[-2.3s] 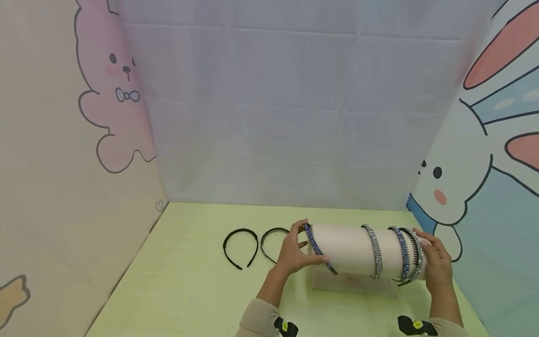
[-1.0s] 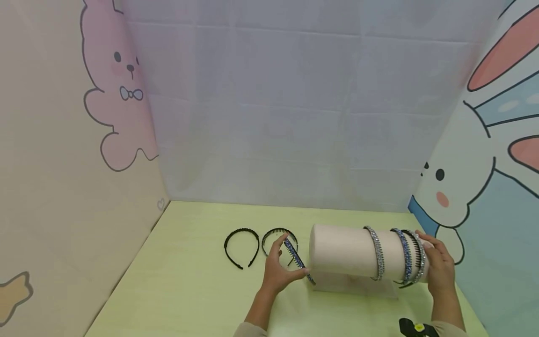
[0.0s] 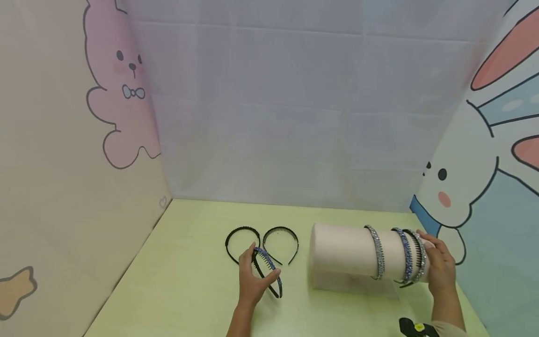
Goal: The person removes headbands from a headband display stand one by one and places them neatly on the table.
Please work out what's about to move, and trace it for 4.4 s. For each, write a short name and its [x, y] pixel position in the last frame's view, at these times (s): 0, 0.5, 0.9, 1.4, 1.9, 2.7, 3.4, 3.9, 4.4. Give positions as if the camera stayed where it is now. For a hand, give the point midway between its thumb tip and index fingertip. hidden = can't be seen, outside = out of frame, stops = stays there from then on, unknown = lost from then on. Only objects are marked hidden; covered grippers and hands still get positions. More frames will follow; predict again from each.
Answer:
blue rhinestone headband: [268, 270] [247, 266] [235, 265] [225, 262] [216, 261] [206, 245] stops
left hand: [265, 256] [245, 255] [233, 255] [223, 256] [213, 258] [204, 244] stops

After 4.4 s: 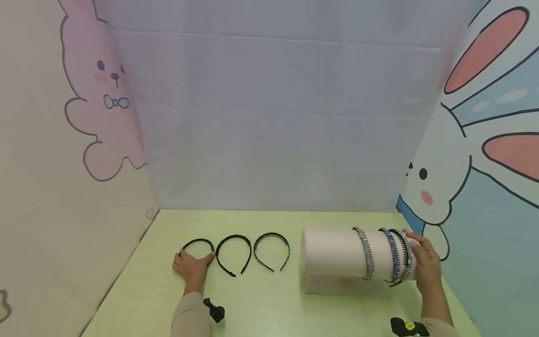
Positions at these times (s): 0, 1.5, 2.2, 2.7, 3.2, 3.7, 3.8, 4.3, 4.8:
left hand: [196, 252] [211, 253] [239, 251] [260, 242] [281, 233] [310, 228] [317, 227] [350, 235] [365, 241]

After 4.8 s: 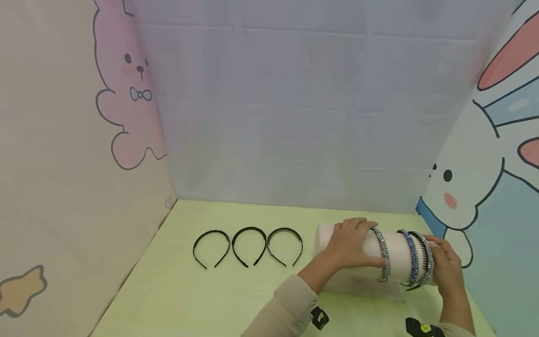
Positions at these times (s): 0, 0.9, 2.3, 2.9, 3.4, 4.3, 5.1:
silver rhinestone headband: [384, 255] [384, 254] [361, 252] [353, 251] [342, 249] [332, 248] [324, 247]
left hand: [382, 242] [383, 248] [364, 249] [355, 248] [344, 245] [335, 242] [322, 238]

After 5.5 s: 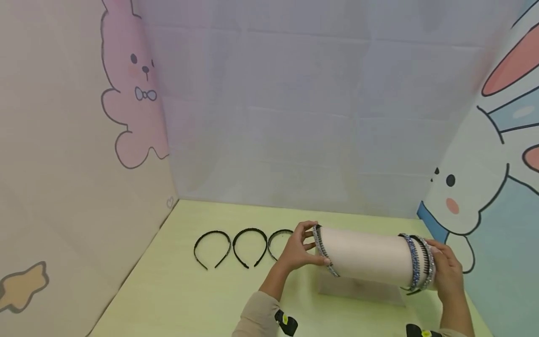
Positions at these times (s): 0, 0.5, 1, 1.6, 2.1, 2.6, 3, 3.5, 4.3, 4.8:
silver rhinestone headband: [323, 250] [321, 250] [314, 253] [312, 266] [301, 274] [293, 281] [290, 291] [287, 289] stops
left hand: [321, 241] [318, 241] [311, 246] [311, 259] [303, 264] [298, 266] [296, 272] [293, 272] [292, 275] [290, 270]

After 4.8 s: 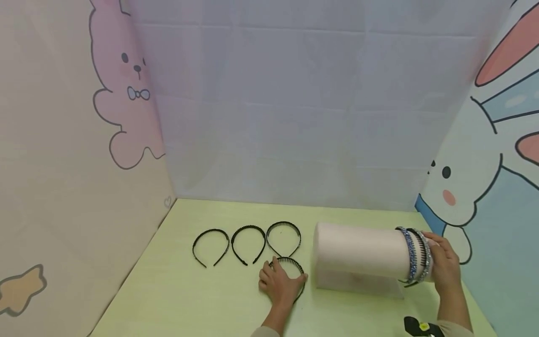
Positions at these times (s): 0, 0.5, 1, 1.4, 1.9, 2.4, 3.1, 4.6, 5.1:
left hand: [289, 265] [288, 264] [286, 262] [291, 259] [301, 251] [304, 239] [330, 220] [409, 236] [420, 247]

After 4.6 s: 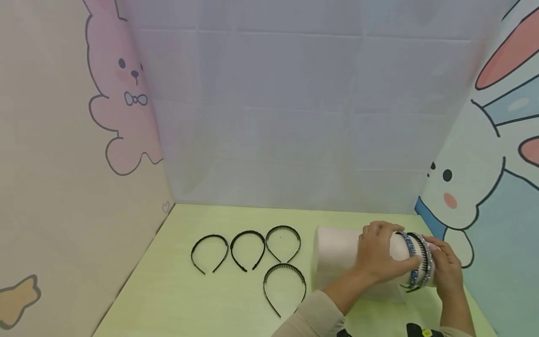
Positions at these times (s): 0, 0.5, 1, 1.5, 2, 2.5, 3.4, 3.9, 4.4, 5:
blue rhinestone headband: [413, 258] [413, 258] [414, 259] [413, 259] [407, 258] [392, 255] [376, 255] [366, 254] [359, 255] [348, 253]
left hand: [410, 242] [422, 253] [419, 255] [414, 258] [408, 258] [394, 257] [379, 254] [368, 253] [362, 254] [351, 253]

